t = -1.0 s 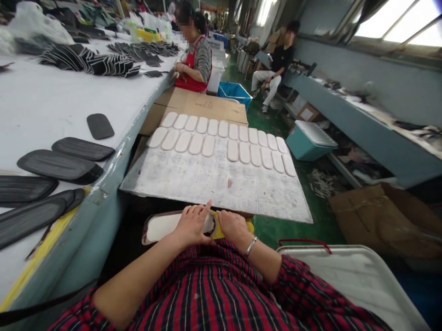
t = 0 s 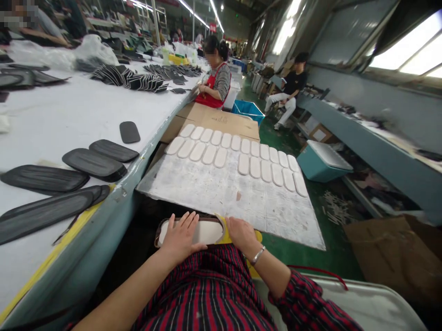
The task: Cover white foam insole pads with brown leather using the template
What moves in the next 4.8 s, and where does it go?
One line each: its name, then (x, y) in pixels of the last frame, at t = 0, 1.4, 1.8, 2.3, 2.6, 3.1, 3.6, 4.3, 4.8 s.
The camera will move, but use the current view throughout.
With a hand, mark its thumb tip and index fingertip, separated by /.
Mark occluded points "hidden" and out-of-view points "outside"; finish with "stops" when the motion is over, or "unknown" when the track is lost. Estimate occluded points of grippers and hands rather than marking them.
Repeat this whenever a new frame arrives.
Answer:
yellow plastic template tool: (229, 234) (221, 176) (224, 199) (207, 205) (163, 221) (128, 202) (159, 212) hidden outside
brown leather piece with white foam pad: (191, 232) (189, 233) (189, 233) (191, 235) (194, 235) (194, 239) (197, 244) (191, 238) (188, 236)
left hand: (204, 245)/(198, 218) (222, 249)/(218, 224) (212, 251)/(213, 222) (200, 249)/(197, 218) (138, 233)/(157, 225) (140, 228)/(166, 224) (167, 229)/(172, 226) (165, 219)/(175, 219) (140, 219)/(169, 216)
right hand: (226, 220)/(228, 228) (224, 196)/(218, 209) (245, 194)/(235, 204) (238, 193)/(226, 202) (196, 209)/(204, 216) (159, 216)/(171, 215) (166, 228)/(176, 229) (193, 269)/(197, 267) (146, 262)/(146, 267)

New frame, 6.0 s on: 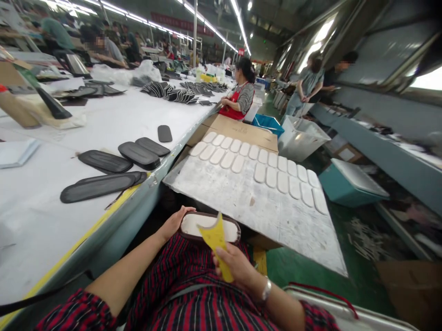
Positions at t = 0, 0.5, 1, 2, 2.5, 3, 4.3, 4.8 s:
yellow plastic template tool: (218, 245) (229, 242) (266, 210) stops
brown leather piece with white foam pad: (209, 228) (212, 219) (211, 218) (207, 221) (201, 221) (201, 221) hidden hidden
oval brown leather cover with dark backing: (98, 188) (98, 188) (98, 188) (98, 188) (96, 191) outside (215, 228) (215, 229)
left hand: (186, 208)/(195, 210) (194, 227)/(190, 204) (236, 241)/(234, 212) (238, 240)/(235, 215) (120, 180)/(118, 177) outside (183, 212)/(179, 221) (183, 214)/(179, 222)
right hand: (218, 249)/(218, 255) (232, 243)/(232, 257) (267, 213)/(272, 211) (236, 229)/(232, 226) unknown

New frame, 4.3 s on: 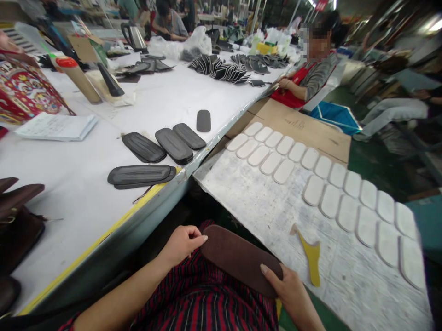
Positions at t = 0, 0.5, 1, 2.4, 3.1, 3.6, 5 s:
oval brown leather cover with dark backing: (241, 259) (241, 261) (233, 257) (229, 251) (230, 249) (236, 255) (232, 257)
right hand: (263, 264)/(258, 264) (263, 265)/(258, 264) (264, 266)/(260, 269) (278, 274)/(288, 291) (275, 278)/(276, 265) (227, 284)/(235, 252) (225, 282)/(242, 246)

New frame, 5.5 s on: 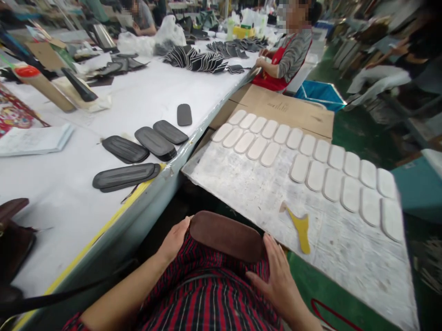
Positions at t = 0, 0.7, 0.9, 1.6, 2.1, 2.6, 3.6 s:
left hand: (189, 221)/(199, 217) (184, 223)/(199, 217) (188, 228)/(197, 217) (196, 243)/(197, 217) (197, 237)/(196, 218) (201, 248)/(196, 216) (206, 235)/(199, 217)
right hand: (252, 268)/(265, 238) (240, 265)/(249, 237) (239, 264)/(249, 237) (241, 264)/(248, 238) (253, 227)/(253, 214) (190, 227)/(204, 219) (251, 262)/(252, 234)

